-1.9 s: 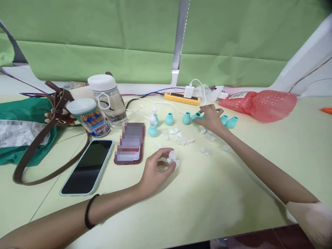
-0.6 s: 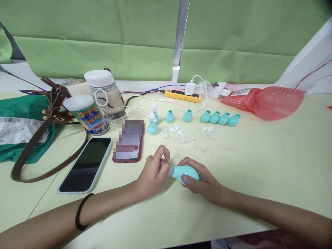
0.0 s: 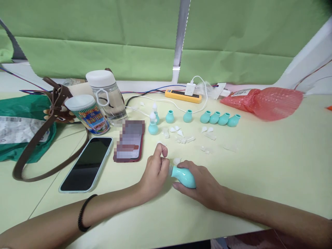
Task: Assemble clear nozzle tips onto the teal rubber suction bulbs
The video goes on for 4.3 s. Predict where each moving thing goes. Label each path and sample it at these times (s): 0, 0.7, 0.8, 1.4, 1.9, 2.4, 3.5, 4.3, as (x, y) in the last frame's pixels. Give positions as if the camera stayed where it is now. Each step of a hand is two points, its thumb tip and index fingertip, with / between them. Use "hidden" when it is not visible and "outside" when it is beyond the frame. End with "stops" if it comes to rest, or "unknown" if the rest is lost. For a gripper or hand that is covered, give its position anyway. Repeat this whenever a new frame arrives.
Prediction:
teal rubber suction bulb: (184, 177) (186, 173) (187, 171) (165, 160) (163, 160) (164, 163) (164, 170) (184, 106)
clear plastic nozzle tube: (170, 170) (172, 167) (169, 159) (166, 149) (177, 153) (177, 158) (176, 166) (191, 95)
translucent white nozzle tip: (180, 132) (180, 132) (180, 132) (180, 129) (180, 127) (186, 153) (185, 164) (195, 88)
left hand: (164, 160)/(165, 160) (169, 159)/(166, 157) (172, 159)/(166, 149) (172, 155)/(171, 157) (176, 160)/(174, 159) (177, 165)/(178, 154) (180, 172)/(181, 161) (169, 158)/(172, 144)
right hand: (175, 183)/(177, 169) (179, 171)/(180, 168) (186, 168)/(184, 166) (188, 136)/(185, 131) (182, 132)/(182, 131) (192, 158)/(186, 153) (191, 171)/(183, 168) (196, 84)/(196, 86)

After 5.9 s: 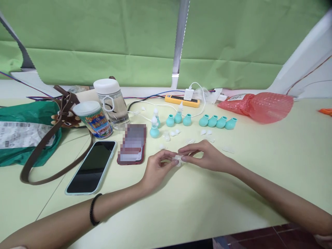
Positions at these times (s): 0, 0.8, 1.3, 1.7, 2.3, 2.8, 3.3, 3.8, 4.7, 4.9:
teal rubber suction bulb: (203, 120) (203, 120) (203, 120) (203, 120) (203, 120) (203, 120) (203, 121) (203, 120) (190, 164) (189, 164)
left hand: (178, 161)/(176, 158) (177, 164)/(178, 156) (180, 164)/(177, 153) (179, 161)/(177, 154) (177, 161)/(174, 155) (177, 159)/(179, 157) (175, 157)/(179, 157) (175, 160)/(176, 151) (179, 162)/(178, 160) (181, 162)/(179, 160)
right hand: (185, 158)/(179, 153) (198, 159)/(197, 165) (183, 161)/(182, 158) (183, 169)/(179, 160) (182, 169)/(180, 157) (211, 129)/(208, 127) (204, 119)/(210, 115) (206, 122)/(215, 118) (186, 167)/(186, 161) (186, 168)/(185, 161)

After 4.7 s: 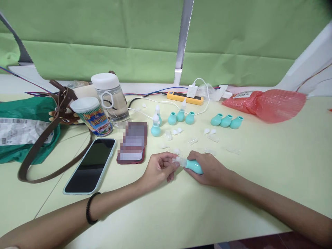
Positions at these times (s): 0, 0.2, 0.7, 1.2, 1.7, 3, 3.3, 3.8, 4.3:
teal rubber suction bulb: (194, 167) (193, 168) (195, 167) (196, 166) (175, 170) (164, 171) (165, 171) stops
translucent white nozzle tip: (179, 130) (179, 130) (179, 130) (179, 130) (179, 130) (182, 130) (186, 148) (187, 159) (186, 160)
left hand: (182, 164)/(180, 161) (184, 164)/(182, 161) (185, 166)/(182, 161) (186, 169)/(186, 162) (180, 162)/(182, 159) (179, 161)/(177, 156) (179, 161)/(181, 158) (180, 163)/(184, 163) (181, 165)/(184, 163)
right hand: (189, 168)/(188, 162) (188, 169)/(187, 162) (185, 174)/(189, 161) (186, 176)/(186, 163) (193, 149)/(190, 134) (183, 132)/(179, 127) (188, 155)/(184, 145) (192, 166)/(185, 158) (194, 166)/(188, 158)

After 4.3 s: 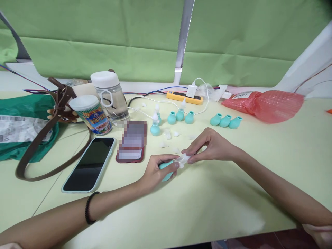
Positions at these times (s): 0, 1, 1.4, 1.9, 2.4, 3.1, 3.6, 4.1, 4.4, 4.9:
teal rubber suction bulb: (166, 170) (165, 170) (166, 171) (164, 173) (181, 145) (201, 117) stops
clear plastic nozzle tube: (179, 161) (177, 161) (178, 161) (176, 160) (193, 131) (206, 109) stops
clear plastic nozzle tube: hidden hidden hidden hidden hidden (212, 139) (212, 139) (212, 139) (212, 136) (178, 160)
translucent white nozzle tip: (185, 158) (182, 157) (183, 157) (180, 153) (197, 126) (208, 105) stops
left hand: (180, 164)/(183, 162) (179, 164)/(183, 160) (179, 164)/(184, 159) (171, 163)/(175, 166) (168, 155)/(175, 146) (172, 161)/(180, 159) (172, 160)/(180, 162) (174, 163)/(180, 163) (176, 163)/(181, 163) (184, 164)/(186, 161)
right hand: (193, 164)/(186, 157) (188, 165)/(184, 156) (188, 164)/(182, 154) (183, 155)/(179, 151) (199, 123)/(198, 121) (207, 105)/(208, 104) (206, 104)/(208, 100) (209, 133)/(204, 132) (214, 139)/(208, 134) (182, 161)/(173, 156)

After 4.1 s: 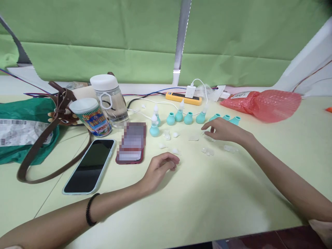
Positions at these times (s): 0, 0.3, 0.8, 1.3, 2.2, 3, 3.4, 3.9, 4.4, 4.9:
clear plastic nozzle tube: (210, 139) (210, 136) (176, 160) (171, 162) (171, 161) (173, 158) stops
left hand: (174, 164)/(180, 163) (176, 163)/(180, 164) (183, 165)/(185, 161) (180, 164)/(178, 160) (180, 161)/(180, 157) (178, 161)/(176, 155) (178, 161)/(176, 156) (179, 162)/(176, 154) (177, 159)/(178, 155) (177, 161)/(173, 152)
right hand: (208, 133)/(203, 132) (213, 139)/(207, 135) (181, 162)/(173, 157) (183, 132)/(178, 127) (179, 160)/(175, 160) (181, 158)/(178, 159) (181, 159)/(176, 158) (185, 153)/(182, 154) (188, 146)/(187, 145) (188, 121)/(193, 111)

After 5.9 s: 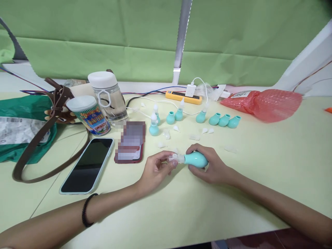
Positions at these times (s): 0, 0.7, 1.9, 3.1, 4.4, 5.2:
teal rubber suction bulb: (197, 160) (195, 165) (185, 172) (168, 163) (161, 165) (160, 165)
clear plastic nozzle tube: (177, 158) (177, 164) (172, 162) (168, 152) (173, 158) (172, 158)
translucent white nozzle tip: (176, 128) (176, 128) (176, 128) (176, 128) (179, 155) (176, 155)
left hand: (179, 162)/(178, 158) (181, 170)/(183, 164) (182, 169)/(179, 167) (173, 157)/(174, 155) (176, 161)/(177, 159) (175, 161)/(175, 167)
right hand: (192, 165)/(189, 158) (186, 169)/(185, 160) (180, 114)/(182, 107) (182, 119)/(189, 121) (186, 156)/(178, 158) (183, 158)/(179, 158)

